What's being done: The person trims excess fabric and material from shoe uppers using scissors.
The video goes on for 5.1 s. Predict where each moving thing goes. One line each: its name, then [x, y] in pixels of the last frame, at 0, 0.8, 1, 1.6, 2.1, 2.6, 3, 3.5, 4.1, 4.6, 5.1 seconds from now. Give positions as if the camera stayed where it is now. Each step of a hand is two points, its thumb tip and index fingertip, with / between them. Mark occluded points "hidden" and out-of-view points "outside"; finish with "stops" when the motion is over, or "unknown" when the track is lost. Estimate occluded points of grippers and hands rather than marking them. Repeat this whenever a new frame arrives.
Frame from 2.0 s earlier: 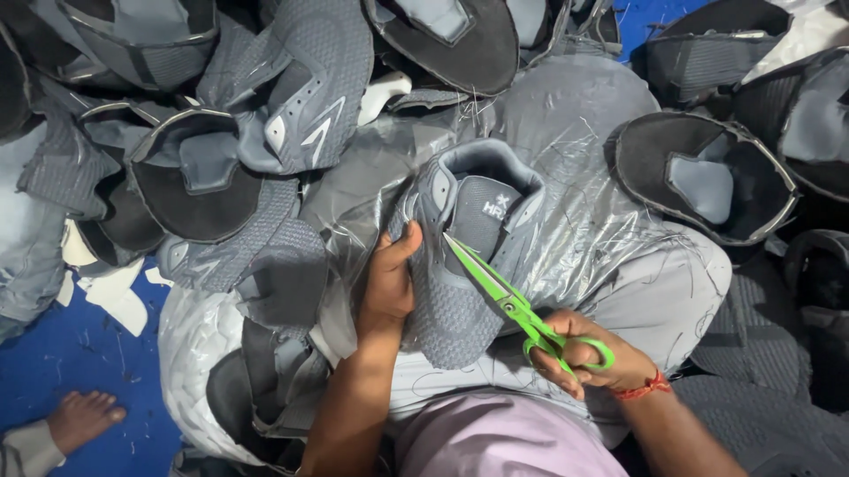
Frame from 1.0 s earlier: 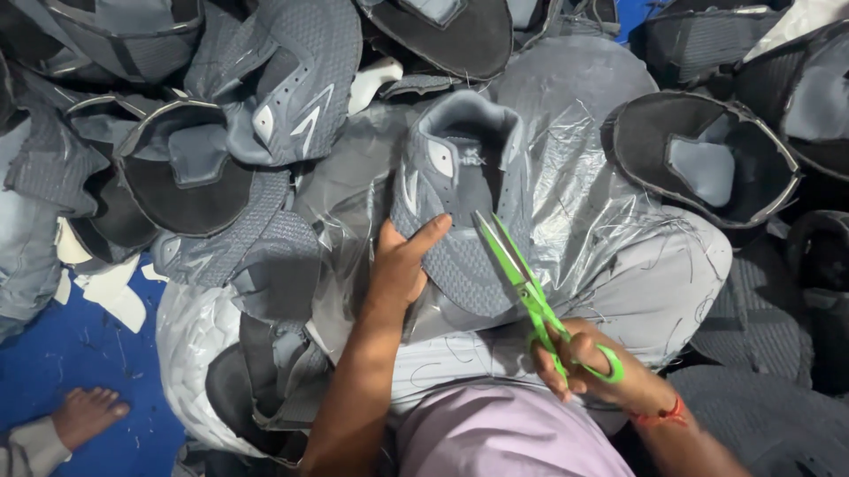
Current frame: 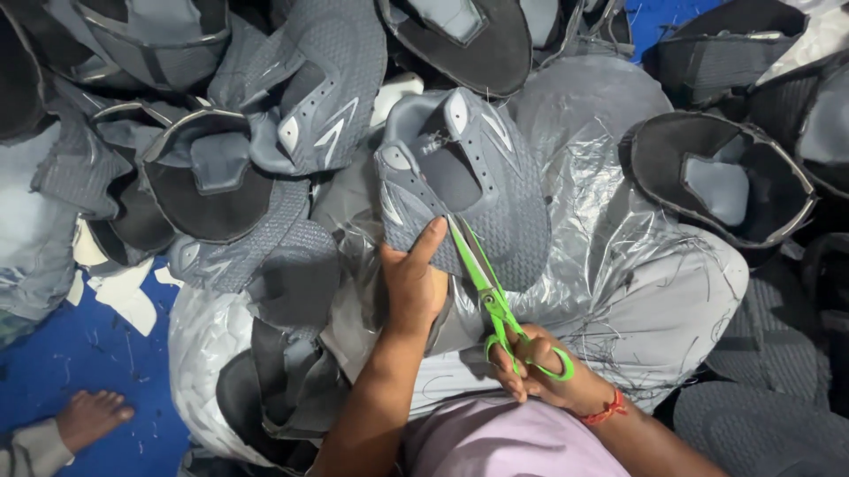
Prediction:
green scissors: [494, 299] [616, 231] [684, 210] [795, 203] [691, 220] [726, 218] [589, 254] [571, 272] [567, 275] [653, 240] [704, 196]
grey shoe upper: [462, 192] [480, 215] [559, 250] [622, 206] [509, 169] [537, 205] [466, 183] [462, 174] [474, 191] [503, 200] [526, 236]
left hand: [439, 225]/[423, 188] [439, 265]/[436, 210] [490, 297]/[501, 248] [496, 263]/[470, 211] [510, 278]/[516, 267] [529, 319]/[531, 288] [472, 234]/[457, 219] [458, 238]/[424, 206] [464, 243]/[434, 208] [467, 253]/[459, 230] [499, 275]/[503, 231]
right hand: [553, 345]/[509, 367] [638, 313]/[561, 285] [608, 287]/[602, 251] [662, 248]/[652, 232] [601, 294]/[588, 268] [590, 257]/[631, 271] [560, 292]/[611, 292] [577, 297]/[623, 304] [573, 301]/[624, 315] [597, 290]/[608, 254] [596, 249]/[616, 226]

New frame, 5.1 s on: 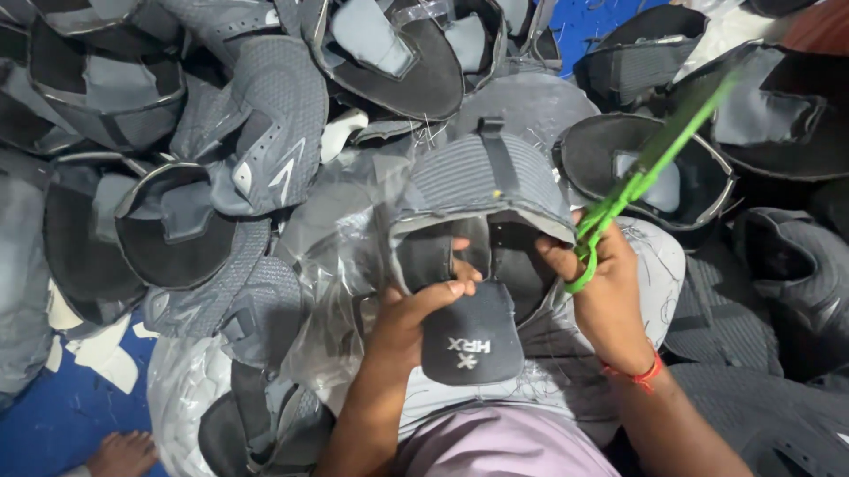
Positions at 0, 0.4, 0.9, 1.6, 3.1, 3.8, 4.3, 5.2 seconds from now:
green scissors: [633, 188] [642, 186] [550, 212] [598, 177] [392, 166] [392, 196] [385, 168] [486, 214]
grey shoe upper: [478, 245] [480, 247] [464, 311] [548, 78] hidden hidden hidden hidden
grey shoe upper: [271, 130] [271, 130] [271, 130] [271, 130] [255, 139] [255, 142] [255, 140] [331, 181]
left hand: [454, 286]/[456, 243] [453, 287]/[457, 236] [379, 255]/[428, 230] [529, 263]/[525, 183] [282, 181]/[232, 180] [281, 182]/[238, 189] [279, 181]/[240, 193] [389, 278]/[326, 277]
right hand: [545, 249]/[561, 226] [548, 246]/[565, 222] [506, 286]/[527, 282] [559, 222]/[542, 218] [403, 175]/[417, 208] [415, 184]/[427, 243] [388, 182]/[404, 211] [517, 248]/[521, 238]

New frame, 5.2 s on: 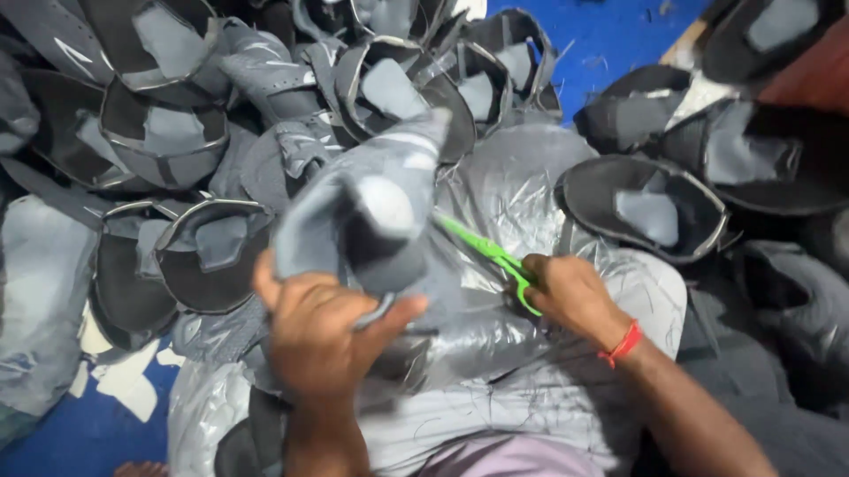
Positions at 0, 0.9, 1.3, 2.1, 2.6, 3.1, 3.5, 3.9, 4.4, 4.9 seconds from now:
green scissors: [496, 256] [616, 189] [578, 180] [489, 238] [487, 241] [487, 240] [483, 246] [480, 252] [482, 249] [604, 150]
grey shoe upper: [365, 219] [524, 217] [479, 221] [371, 190] [378, 196] [383, 199] [376, 200] [381, 204] [384, 202] [516, 174]
left hand: [410, 305]/[355, 303] [434, 244]/[430, 224] [453, 282]/[457, 268] [387, 239]/[385, 229] [387, 239]/[370, 211] [381, 239]/[372, 214] [383, 231]/[364, 215] [387, 228]/[369, 215] [390, 228]/[364, 213] [477, 207]/[392, 162]
right hand: [525, 288]/[529, 279] [550, 257]/[537, 222] [525, 247]/[528, 222] [498, 279]/[537, 263] [497, 276]/[530, 261] [499, 272]/[533, 264] [491, 277]/[528, 266] [485, 287]/[522, 269] [492, 279]/[528, 270] [546, 215]/[525, 196]

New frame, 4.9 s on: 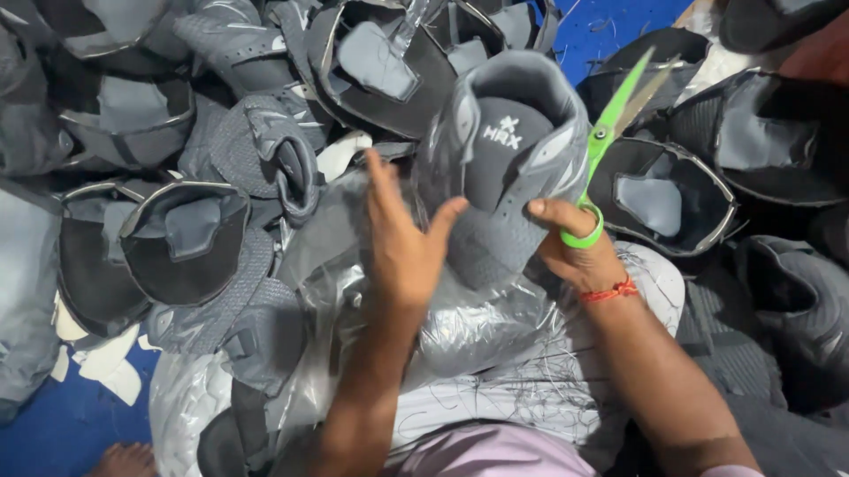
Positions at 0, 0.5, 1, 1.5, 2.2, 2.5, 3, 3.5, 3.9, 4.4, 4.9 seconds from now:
green scissors: [600, 136] [632, 154] [629, 168] [592, 178] [573, 187] [534, 189] [473, 215] [474, 215] [505, 193] [570, 179] [546, 177]
grey shoe upper: [504, 166] [530, 173] [490, 211] [479, 220] [474, 223] [417, 200] [374, 203] [378, 212] [393, 211] [458, 212] [460, 215]
left hand: [462, 200]/[369, 151] [479, 266]/[469, 229] [429, 223]/[420, 198] [508, 222]/[482, 175] [472, 206]/[461, 193] [440, 199]/[423, 160] [415, 192]/[395, 162] [415, 199]/[395, 167] [335, 193]/[345, 174] [335, 180]/[380, 161] [408, 180]/[407, 176]
right hand: [537, 207]/[515, 185] [558, 217]/[542, 184] [553, 237]/[534, 189] [513, 250]/[498, 202] [498, 252]/[491, 214] [492, 232]/[506, 225] [463, 262]/[503, 247] [468, 253]/[508, 249] [480, 247]/[500, 235] [499, 241]/[511, 233] [497, 232]/[503, 213]

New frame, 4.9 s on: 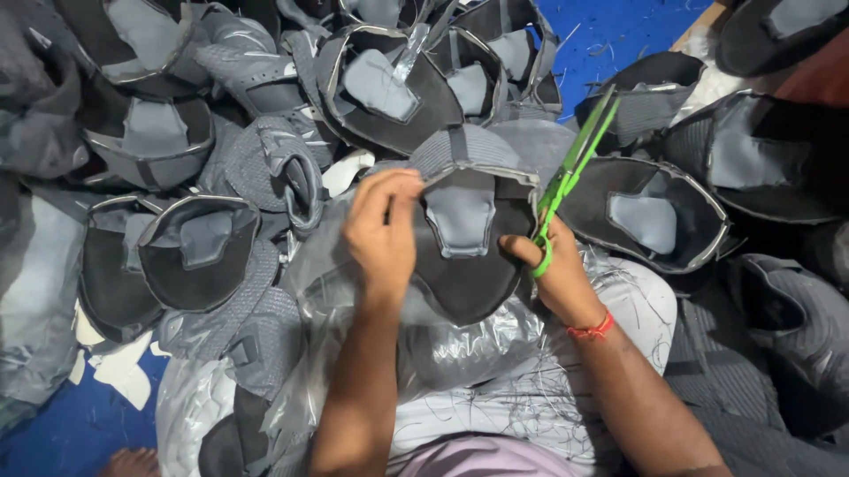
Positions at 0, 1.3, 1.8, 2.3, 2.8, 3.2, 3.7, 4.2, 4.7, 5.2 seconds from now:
green scissors: [557, 188] [470, 237] [478, 219] [565, 185] [481, 224] [468, 227] [468, 231] [465, 234] [461, 244] [462, 241]
grey shoe upper: [470, 223] [469, 224] [469, 217] [469, 185] [366, 180] [346, 174] [350, 182] [348, 180] [376, 181] [383, 179]
left hand: [419, 187]/[418, 184] [381, 182]/[386, 182] [434, 211]/[434, 217] [429, 220]/[429, 201] [356, 202]/[353, 207] [333, 199]/[329, 213] [332, 202]/[330, 207] [331, 203]/[329, 205] [355, 199]/[352, 210] [362, 198]/[358, 212]
right hand: [506, 241]/[513, 222] [477, 276]/[514, 262] [473, 265]/[508, 253] [500, 244]/[514, 243] [481, 257]/[525, 250] [483, 254]/[517, 245] [490, 254]/[514, 242] [479, 261]/[511, 254] [472, 271]/[509, 257] [475, 266]/[517, 262]

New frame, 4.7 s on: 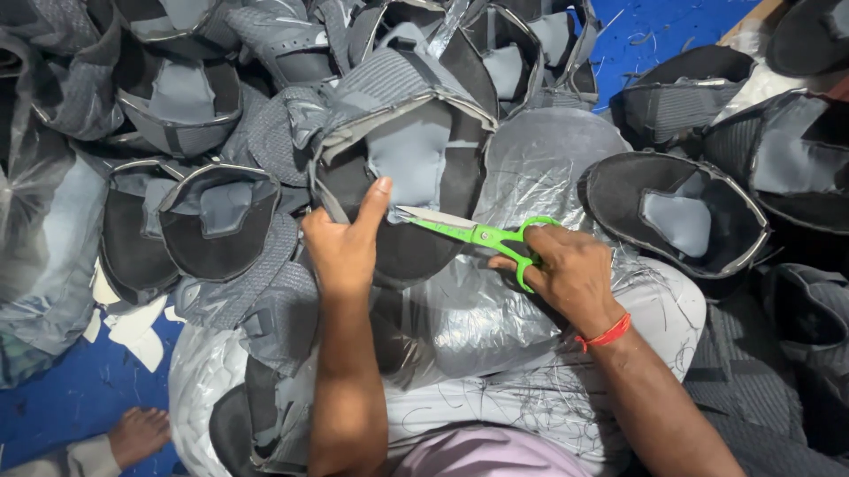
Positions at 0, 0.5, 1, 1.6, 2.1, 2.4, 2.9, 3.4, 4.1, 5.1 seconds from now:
green scissors: [483, 235] [484, 232] [595, 177] [500, 225] [490, 234] [489, 235] [496, 242] [658, 166] [677, 165] [626, 173]
grey shoe upper: [403, 166] [410, 164] [475, 186] [401, 152] [429, 168] [430, 168] [402, 160] [544, 185] [553, 180] [470, 235]
left hand: [382, 182]/[377, 194] [388, 182]/[383, 196] [436, 202]/[419, 235] [379, 173]/[370, 192] [400, 178]/[388, 191] [399, 178]/[389, 190] [377, 173]/[366, 208] [489, 207]/[414, 138] [526, 396]/[542, 385] [418, 252]/[433, 239]
right hand: [493, 262]/[531, 251] [495, 258]/[538, 257] [560, 255]/[547, 223] [500, 257]/[542, 249] [496, 261]/[534, 252] [499, 259]/[541, 256] [494, 280]/[536, 261] [578, 225]/[573, 202] [587, 225]/[576, 215] [547, 222]/[559, 217]

